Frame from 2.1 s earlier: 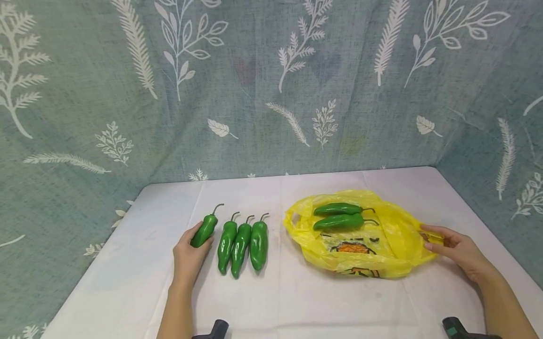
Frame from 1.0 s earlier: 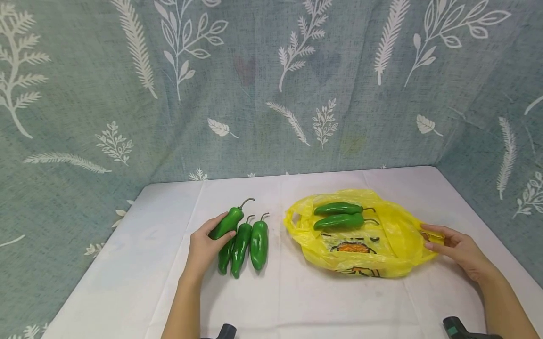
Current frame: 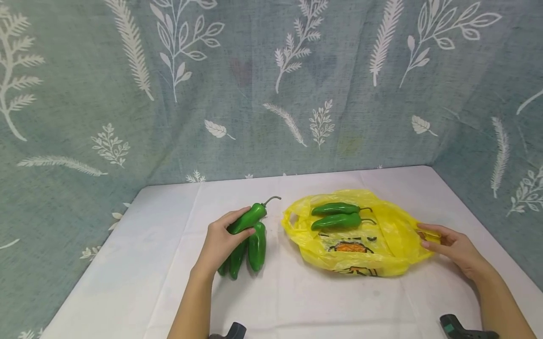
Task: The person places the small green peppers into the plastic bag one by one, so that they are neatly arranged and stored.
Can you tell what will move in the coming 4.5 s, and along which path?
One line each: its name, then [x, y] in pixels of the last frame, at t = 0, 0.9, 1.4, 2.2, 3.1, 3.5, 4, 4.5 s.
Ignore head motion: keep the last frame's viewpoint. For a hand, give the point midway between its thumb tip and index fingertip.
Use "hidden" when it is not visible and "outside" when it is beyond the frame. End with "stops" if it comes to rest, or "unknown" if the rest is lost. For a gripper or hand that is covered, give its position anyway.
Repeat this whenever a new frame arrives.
green pepper: [248, 219] [283, 215] [309, 216] [343, 223] [349, 232] [348, 231] [342, 234] [342, 234]
left hand: [244, 219] [279, 215] [303, 217] [335, 225] [337, 229] [338, 227] [334, 225] [322, 223]

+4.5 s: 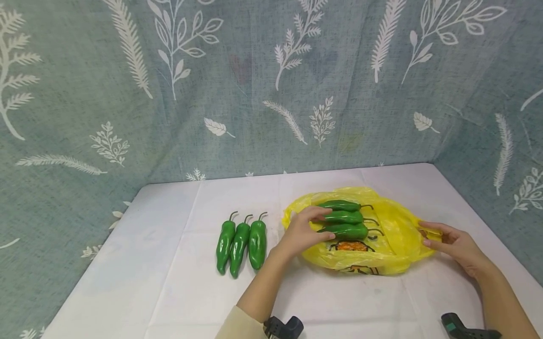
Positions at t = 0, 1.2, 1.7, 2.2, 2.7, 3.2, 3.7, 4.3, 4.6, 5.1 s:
green pepper: [258, 244] [258, 244] [258, 244] [267, 240] [268, 238] [268, 236] [268, 235] [270, 235] [271, 233] [274, 228]
left hand: [323, 222] [267, 223] [255, 226] [259, 234] [257, 233] [257, 231] [258, 231] [259, 230] [261, 228] [265, 224]

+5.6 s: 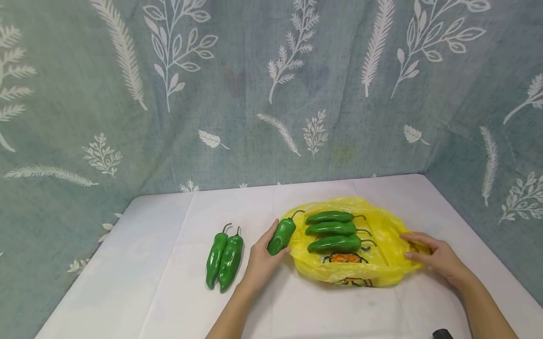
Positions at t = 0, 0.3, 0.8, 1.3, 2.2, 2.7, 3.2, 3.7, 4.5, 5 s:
green pepper: [282, 236] [293, 232] [312, 227] [337, 233] [348, 250] [349, 258] [347, 257] [342, 258] stops
left hand: [274, 232] [285, 228] [304, 226] [327, 233] [338, 251] [338, 256] [335, 251] [324, 246] [288, 239] [260, 232]

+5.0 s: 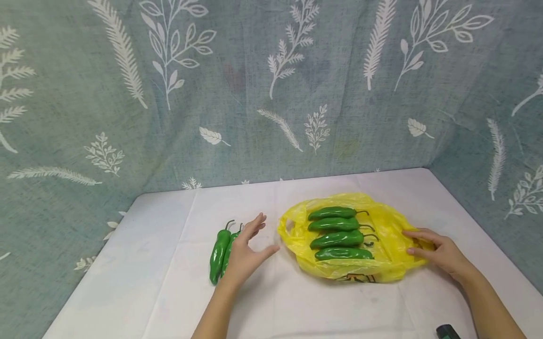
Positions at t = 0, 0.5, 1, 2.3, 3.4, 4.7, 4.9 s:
green pepper: [219, 254] [219, 254] [219, 254] [219, 250] [209, 246] [226, 240] [232, 238]
left hand: [261, 229] [232, 229] [215, 231] [213, 240] [203, 238] [221, 234] [228, 232]

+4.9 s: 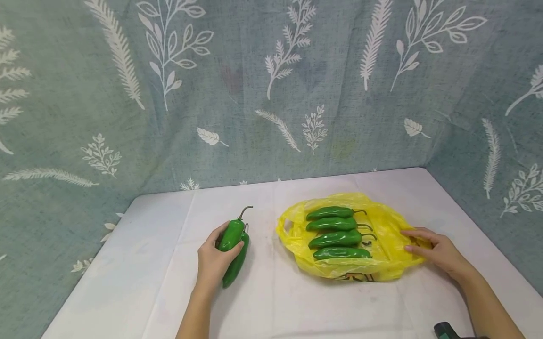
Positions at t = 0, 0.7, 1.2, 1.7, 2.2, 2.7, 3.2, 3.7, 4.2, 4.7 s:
green pepper: [231, 236] [254, 221] [277, 213] [297, 208] [321, 208] [338, 211] [337, 212] [337, 211] [330, 212] [330, 212]
left hand: [226, 232] [249, 218] [271, 211] [292, 208] [315, 207] [330, 209] [330, 210] [328, 210] [316, 208] [306, 203]

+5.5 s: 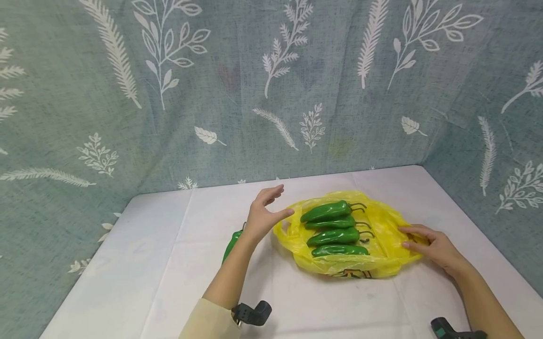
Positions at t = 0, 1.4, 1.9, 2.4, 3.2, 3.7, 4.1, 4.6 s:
green pepper: [231, 249] [231, 249] [231, 249] [236, 249] [236, 246] [227, 240] [233, 242] [239, 241]
left hand: [279, 197] [237, 226] [231, 233] [231, 239] [230, 244] [221, 238] [227, 241] [235, 239]

